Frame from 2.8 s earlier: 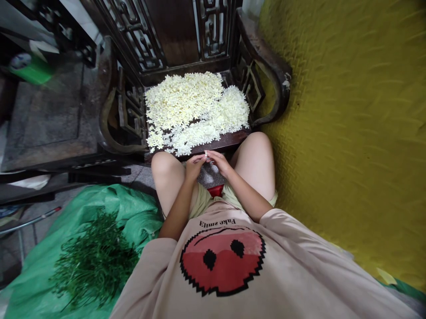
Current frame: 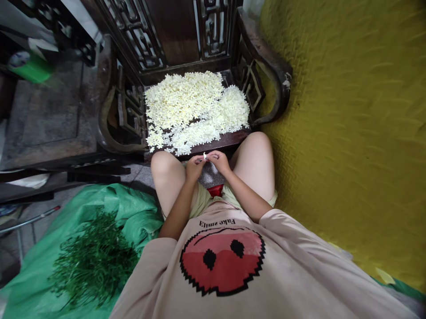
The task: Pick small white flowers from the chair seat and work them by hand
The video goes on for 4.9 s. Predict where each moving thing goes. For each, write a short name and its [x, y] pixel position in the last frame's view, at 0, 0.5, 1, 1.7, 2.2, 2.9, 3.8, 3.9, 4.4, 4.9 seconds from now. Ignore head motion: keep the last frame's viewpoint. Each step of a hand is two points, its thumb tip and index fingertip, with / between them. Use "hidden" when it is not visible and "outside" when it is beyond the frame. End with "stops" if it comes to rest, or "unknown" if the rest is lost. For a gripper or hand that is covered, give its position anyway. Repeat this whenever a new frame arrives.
left hand: [205, 160]/[205, 158] [206, 161]/[207, 158] [206, 159]/[207, 159] [200, 159]/[203, 160] [194, 158]/[197, 157] [202, 159]/[204, 160] [205, 156]/[207, 157] stops
right hand: [206, 156]/[207, 157] [207, 158]/[207, 159] [207, 158]/[206, 159] [207, 158]/[207, 159] [221, 149]/[221, 150] [212, 158]/[213, 158] [206, 154]/[208, 158] stops

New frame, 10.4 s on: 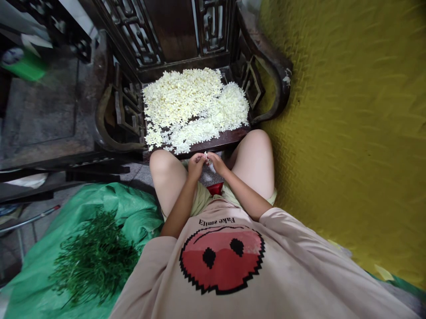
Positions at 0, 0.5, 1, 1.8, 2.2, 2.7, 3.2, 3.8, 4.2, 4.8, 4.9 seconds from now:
left hand: [206, 155]/[206, 158] [206, 155]/[206, 158] [206, 155]/[205, 158] [206, 155]/[205, 157] [205, 156]/[206, 159] [205, 159]/[207, 161] [202, 155]/[204, 157] [196, 157]/[200, 159] [202, 156]/[202, 154] stops

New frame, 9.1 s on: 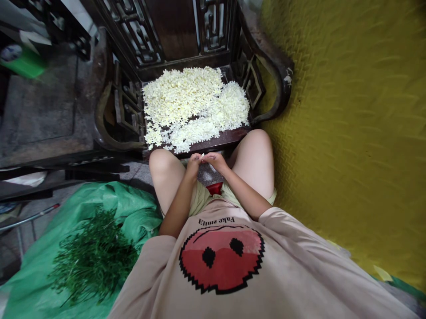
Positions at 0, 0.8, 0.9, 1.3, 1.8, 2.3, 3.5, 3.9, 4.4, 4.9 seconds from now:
right hand: [202, 159]/[203, 160] [203, 158]/[204, 160] [202, 158]/[204, 159] [203, 158]/[204, 160] [203, 159]/[203, 160] [205, 158]/[204, 160] [204, 156]/[204, 159] [204, 158]/[204, 161] [215, 153]/[213, 155] [207, 155]/[207, 159]

